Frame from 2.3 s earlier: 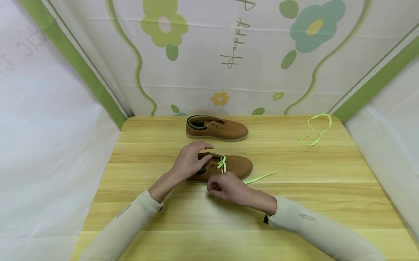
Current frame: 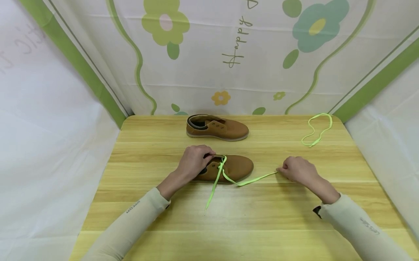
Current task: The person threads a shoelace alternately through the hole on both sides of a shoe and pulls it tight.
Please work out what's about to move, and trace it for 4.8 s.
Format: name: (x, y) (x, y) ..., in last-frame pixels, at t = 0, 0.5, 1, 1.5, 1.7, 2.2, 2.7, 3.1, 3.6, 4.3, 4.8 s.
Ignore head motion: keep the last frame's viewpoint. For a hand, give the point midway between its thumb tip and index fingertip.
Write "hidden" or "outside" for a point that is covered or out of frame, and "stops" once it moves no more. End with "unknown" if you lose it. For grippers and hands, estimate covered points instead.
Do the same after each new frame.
right hand: (285, 173) (282, 175) (269, 159) (243, 151) (235, 150) (222, 153) (221, 155) (219, 156) (219, 154) (217, 156) (216, 155)

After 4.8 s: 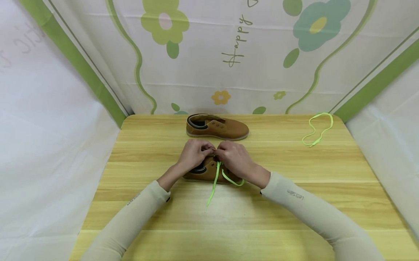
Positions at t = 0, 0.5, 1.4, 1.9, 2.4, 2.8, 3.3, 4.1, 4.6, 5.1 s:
neon green shoelace: (219, 167) (219, 166) (222, 158) (223, 155) (223, 156) stops
right hand: (215, 154) (216, 153) (227, 145) (236, 144) (252, 133) (262, 127) (274, 123) (280, 132) (280, 137) (269, 137)

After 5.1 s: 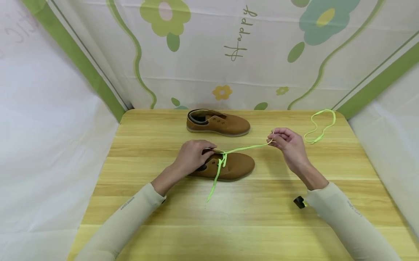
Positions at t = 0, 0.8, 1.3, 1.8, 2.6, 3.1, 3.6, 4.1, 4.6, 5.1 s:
neon green shoelace: (225, 156) (223, 157) (223, 161) (222, 163) (221, 168) (221, 172) (218, 172) (217, 173) (217, 173) (219, 166)
left hand: (215, 151) (210, 162) (210, 167) (210, 169) (210, 170) (209, 170) (210, 168) stops
right hand: (272, 134) (235, 144) (223, 154) (220, 156) (220, 159) (218, 163) (215, 165) (214, 167) (213, 166) (222, 166)

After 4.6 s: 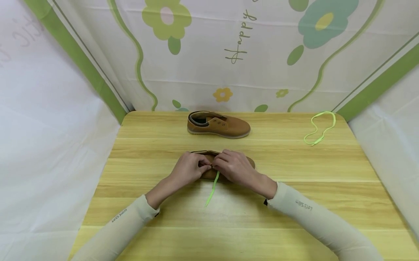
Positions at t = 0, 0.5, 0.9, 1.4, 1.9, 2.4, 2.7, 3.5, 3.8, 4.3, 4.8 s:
neon green shoelace: (217, 175) (219, 167) (222, 163) (223, 163) (223, 164) (223, 164) (222, 165) (220, 168) (214, 182) (221, 164) (220, 165)
left hand: (210, 168) (211, 168) (211, 169) (211, 168) (211, 167) (211, 166) (211, 167) (207, 153) (209, 155) stops
right hand: (213, 167) (222, 167) (241, 165) (265, 160) (276, 166) (279, 164) (271, 162) (222, 167) (207, 175) (195, 185) (194, 193)

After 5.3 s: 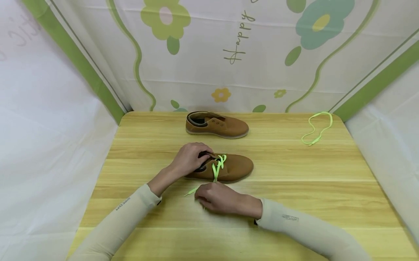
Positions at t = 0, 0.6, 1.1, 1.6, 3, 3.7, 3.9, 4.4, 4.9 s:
right hand: (197, 202) (203, 204) (210, 204) (224, 182) (222, 161) (220, 159) (219, 158) (217, 156) (214, 155)

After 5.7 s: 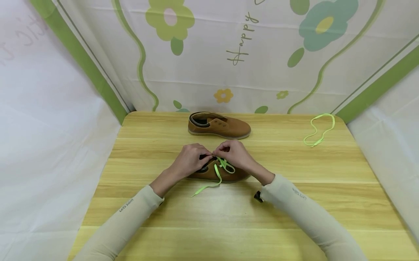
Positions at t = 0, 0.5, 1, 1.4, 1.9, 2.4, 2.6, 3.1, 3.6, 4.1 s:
left hand: (212, 157) (212, 158) (212, 157) (212, 157) (213, 158) (212, 158) (212, 157) (209, 156) (201, 163) (197, 167)
right hand: (214, 154) (220, 147) (239, 139) (256, 137) (269, 141) (267, 153) (264, 159) (257, 160) (240, 168) (237, 169)

